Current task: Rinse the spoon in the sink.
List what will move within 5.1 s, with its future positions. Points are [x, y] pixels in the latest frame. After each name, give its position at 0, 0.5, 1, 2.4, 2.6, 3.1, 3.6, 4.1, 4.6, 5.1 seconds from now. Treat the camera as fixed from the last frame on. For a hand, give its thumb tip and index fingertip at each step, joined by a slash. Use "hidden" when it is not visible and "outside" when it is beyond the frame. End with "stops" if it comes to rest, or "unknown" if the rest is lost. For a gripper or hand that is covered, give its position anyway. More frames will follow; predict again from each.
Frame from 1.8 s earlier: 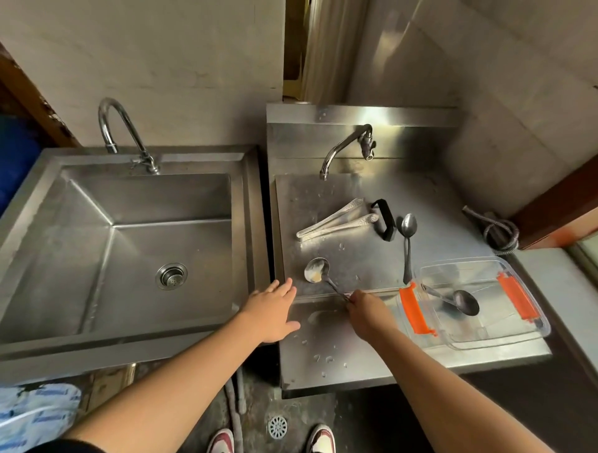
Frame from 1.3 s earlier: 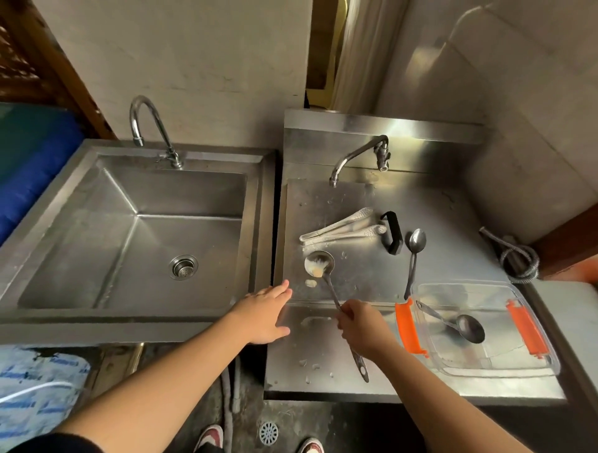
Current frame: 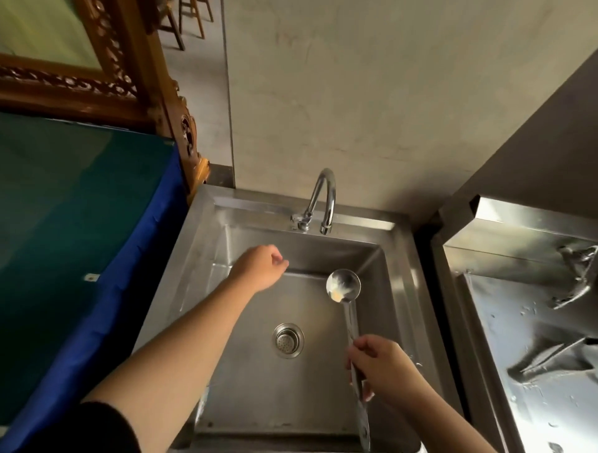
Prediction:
long-handled steel ladle spoon: [353, 341] [352, 309] [338, 297] [325, 289] [325, 292] [322, 292] [318, 289] stops
left hand: [286, 262]/[281, 263] [296, 241]/[288, 227] [297, 235]/[294, 211] [295, 220]/[295, 211] [294, 218]/[294, 213] [301, 215]/[296, 207] [318, 264]/[310, 250] [318, 259]/[306, 257] [308, 275]/[317, 264] [310, 246]/[313, 252]
right hand: [352, 352]/[352, 368] [350, 318]/[349, 332] [335, 302]/[332, 314] [323, 294]/[321, 303] [322, 296]/[320, 304] [320, 294]/[317, 303] [315, 294]/[312, 302] [315, 295]/[311, 302] [314, 297]/[311, 305] [312, 292]/[308, 298]

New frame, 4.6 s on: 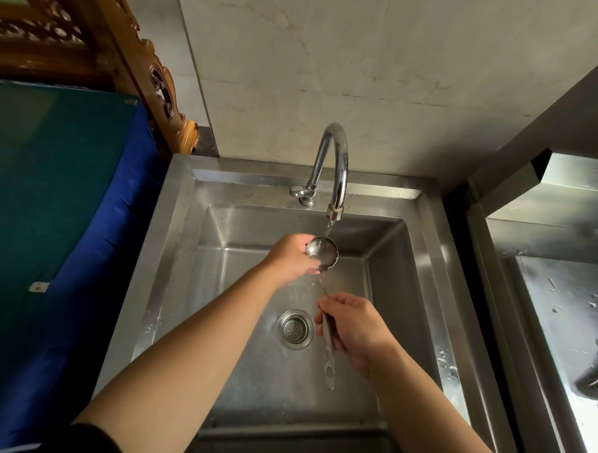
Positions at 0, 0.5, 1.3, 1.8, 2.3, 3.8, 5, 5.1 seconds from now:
long-handled steel ladle spoon: [325, 297] [324, 292] [326, 287] [318, 287] [317, 290] [325, 283] [349, 289] [351, 290]
left hand: [314, 267]/[325, 254] [314, 231]/[319, 238] [306, 257]/[318, 237] [309, 232]/[317, 243] [309, 240]/[315, 251] [344, 254]/[337, 241] [321, 246]/[325, 236] [319, 251]/[322, 241]
right hand: [322, 303]/[318, 316] [319, 297]/[314, 309] [320, 293]/[316, 305] [314, 293]/[307, 306] [313, 298]/[306, 305] [325, 295]/[323, 308] [354, 297]/[338, 300] [353, 296]/[344, 311]

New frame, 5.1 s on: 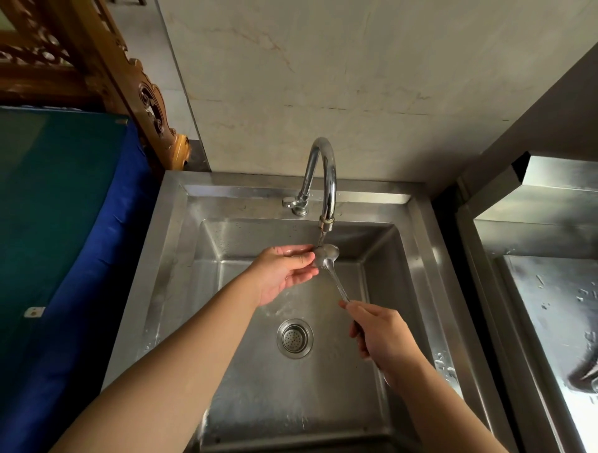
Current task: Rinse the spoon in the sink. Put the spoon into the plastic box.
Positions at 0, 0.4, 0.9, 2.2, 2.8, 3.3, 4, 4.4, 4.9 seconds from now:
long-handled steel ladle spoon: [346, 299] [347, 288] [362, 292] [345, 288] [332, 305] [348, 329] outside outside outside
left hand: [313, 262]/[315, 251] [279, 238]/[281, 224] [286, 238]/[292, 204] [290, 278]/[288, 260] [265, 285]/[265, 267] [273, 296]/[277, 279] outside outside outside
right hand: [348, 305]/[340, 320] [352, 298]/[352, 288] [374, 305]/[371, 292] [372, 309]/[368, 314] [358, 329]/[358, 344] [371, 355]/[371, 369] outside outside outside

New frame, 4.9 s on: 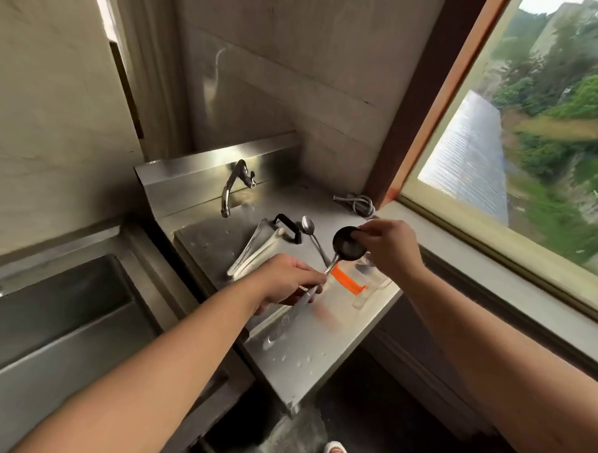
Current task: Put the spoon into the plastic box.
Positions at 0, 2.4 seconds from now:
long-handled steel ladle spoon: [320, 281] [378, 275]
left hand: [326, 279]/[324, 285] [368, 277]/[363, 280]
right hand: [356, 234]/[356, 233] [381, 259]/[378, 262]

